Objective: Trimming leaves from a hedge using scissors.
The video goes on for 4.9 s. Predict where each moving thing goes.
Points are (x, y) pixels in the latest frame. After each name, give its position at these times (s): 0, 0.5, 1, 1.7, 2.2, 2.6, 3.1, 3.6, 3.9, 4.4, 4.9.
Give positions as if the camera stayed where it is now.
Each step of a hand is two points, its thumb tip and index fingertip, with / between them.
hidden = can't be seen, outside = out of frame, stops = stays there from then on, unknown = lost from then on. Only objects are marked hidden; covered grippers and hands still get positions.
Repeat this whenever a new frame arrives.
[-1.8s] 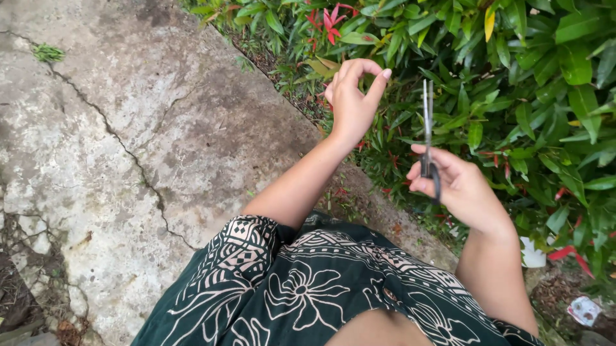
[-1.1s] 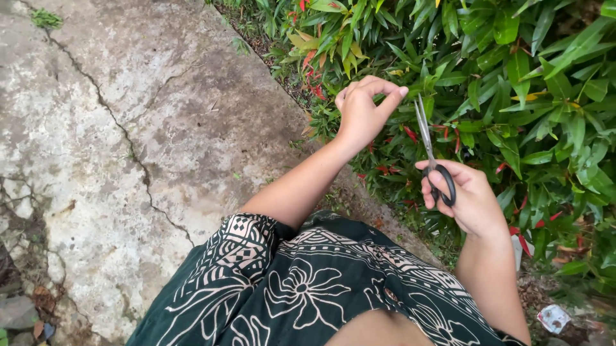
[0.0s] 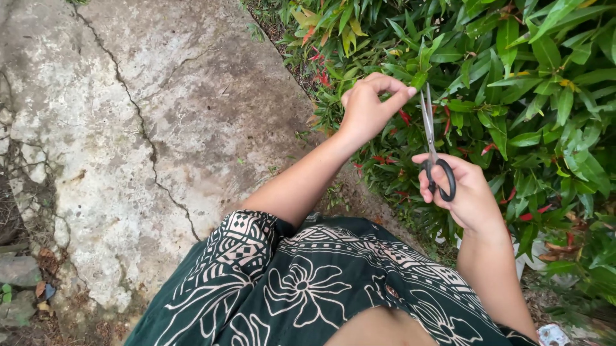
black-handled scissors: (432, 151) (428, 137) (422, 174) (516, 167) outside (601, 172) (589, 153) (609, 162) (606, 197) (573, 172) (565, 164)
left hand: (412, 92)/(403, 94) (404, 90)/(396, 91) (394, 94)/(379, 97) (399, 117)/(397, 120) outside (561, 116)/(584, 107) (535, 117)/(562, 105) (508, 114)/(515, 105) (505, 117)/(486, 115) (536, 125)/(523, 125) (565, 92)/(541, 82)
right hand: (434, 168)/(418, 159) (426, 152)/(416, 145) (426, 211)/(406, 182) (520, 217)/(477, 167) outside/(562, 192) outside/(548, 176) (611, 206)/(544, 164) (612, 212)/(564, 173) outside/(556, 199) (571, 203)/(542, 183) (589, 202)/(525, 177)

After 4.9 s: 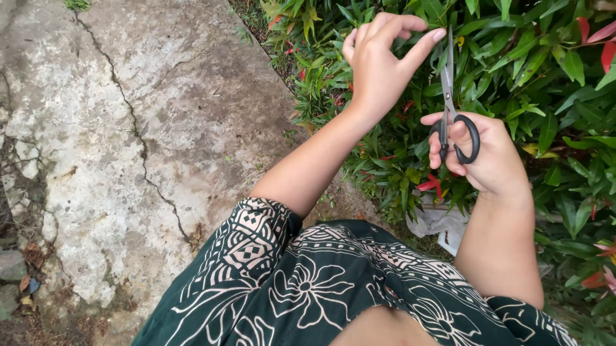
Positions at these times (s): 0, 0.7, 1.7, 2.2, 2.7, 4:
black-handled scissors: (448, 101) (436, 101) (439, 190) (460, 193) (435, 176) (462, 203)
left hand: (437, 37)/(421, 30) (420, 51)/(412, 52) (381, 127)/(366, 118) (453, 125)/(445, 110) (417, 127)/(414, 126) (439, 166)/(432, 166)
right hand: (459, 126)/(427, 121) (431, 127)/(414, 119) (443, 230)/(429, 198) (463, 218)/(443, 204) (442, 194)/(415, 191) (460, 222)/(447, 216)

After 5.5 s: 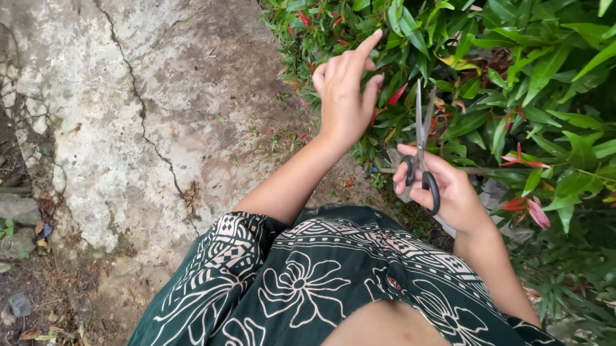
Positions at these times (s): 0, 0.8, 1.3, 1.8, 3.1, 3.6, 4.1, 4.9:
black-handled scissors: (421, 151) (513, 139) (502, 125) (482, 171) outside outside (599, 266) outside
left hand: (383, 75)/(376, 51) (522, 93)/(498, 92) (500, 87)/(487, 91) (463, 104)/(447, 112) outside outside/(595, 202) (588, 222)/(575, 211) outside
right hand: (408, 191)/(401, 147) (521, 183)/(485, 140) (505, 166)/(479, 132) (492, 214)/(453, 171) outside/(570, 286) outside/(576, 279) outside/(558, 268) outside/(577, 258)

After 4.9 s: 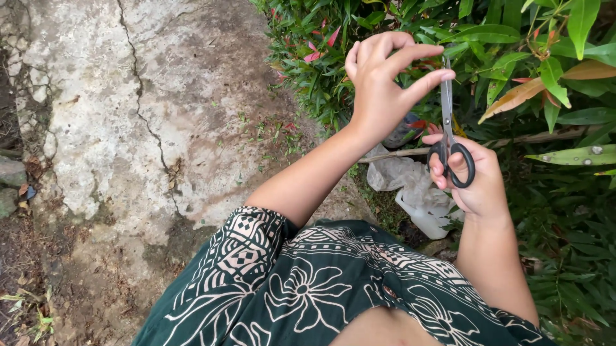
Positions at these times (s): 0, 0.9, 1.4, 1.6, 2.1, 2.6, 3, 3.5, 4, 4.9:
black-handled scissors: (447, 125) (422, 153) (426, 125) (426, 123) (437, 151) (442, 130) (441, 123) (444, 154) (522, 252) outside
left hand: (446, 75)/(432, 55) (412, 72)/(402, 63) (408, 76)/(398, 75) (407, 77)/(397, 74) (408, 65)/(398, 65) (425, 86)/(409, 80) (422, 90)/(409, 86) (414, 100)/(395, 104) (494, 172)/(474, 165) unknown
right hand: (458, 155)/(428, 141) (425, 180)/(410, 170) (427, 141)/(411, 140) (424, 142)/(412, 140) (444, 181)/(417, 163) (446, 154)/(422, 143) (440, 147)/(427, 142) (439, 182)/(430, 165) (504, 298)/(496, 245) outside

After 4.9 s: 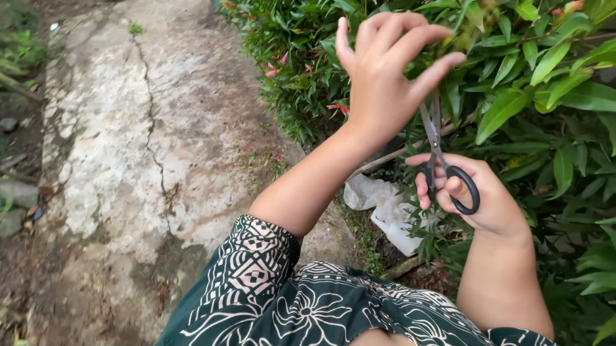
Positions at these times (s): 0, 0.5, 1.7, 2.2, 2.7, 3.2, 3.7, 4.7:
black-handled scissors: (435, 147) (424, 152) (413, 157) (408, 131) (421, 154) (440, 162) (429, 161) (410, 137)
left hand: (455, 63)/(439, 34) (388, 100)/(374, 95) (376, 94)/(374, 91) (372, 96)/(369, 93) (364, 92)/(350, 91) (455, 65)/(442, 51) (403, 99)/(399, 93) (401, 115)/(394, 109)
right hand: (453, 182)/(412, 162) (439, 182)/(404, 172) (425, 186)/(393, 172) (414, 154)/(391, 152) (427, 184)/(400, 168) (447, 201)/(418, 179) (431, 188)/(412, 176) (417, 160)/(392, 156)

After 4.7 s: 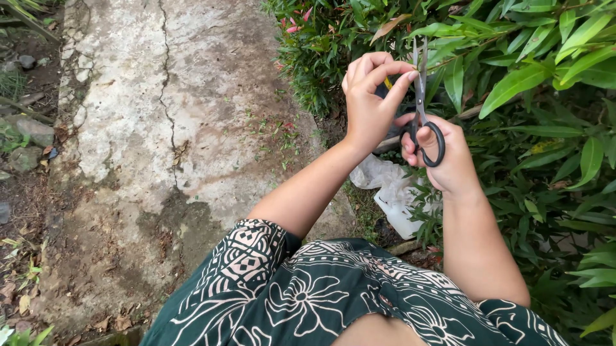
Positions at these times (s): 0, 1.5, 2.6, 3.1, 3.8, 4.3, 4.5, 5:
black-handled scissors: (420, 104) (435, 92) (460, 132) (460, 114) (491, 132) (486, 124) (474, 113) (468, 115)
left hand: (414, 78)/(408, 71) (408, 28)/(409, 48) (416, 46)/(422, 69) (436, 70)/(427, 76) (440, 61)/(443, 58) (464, 75)/(453, 79) (454, 80)/(447, 85) (449, 74)/(431, 84)
right hand: (423, 128)/(398, 124) (433, 121)/(410, 108) (453, 175)/(432, 145) (449, 137)/(438, 131) (492, 165)/(465, 149) (490, 158)/(460, 144) (481, 145)/(451, 135) (464, 142)/(452, 139)

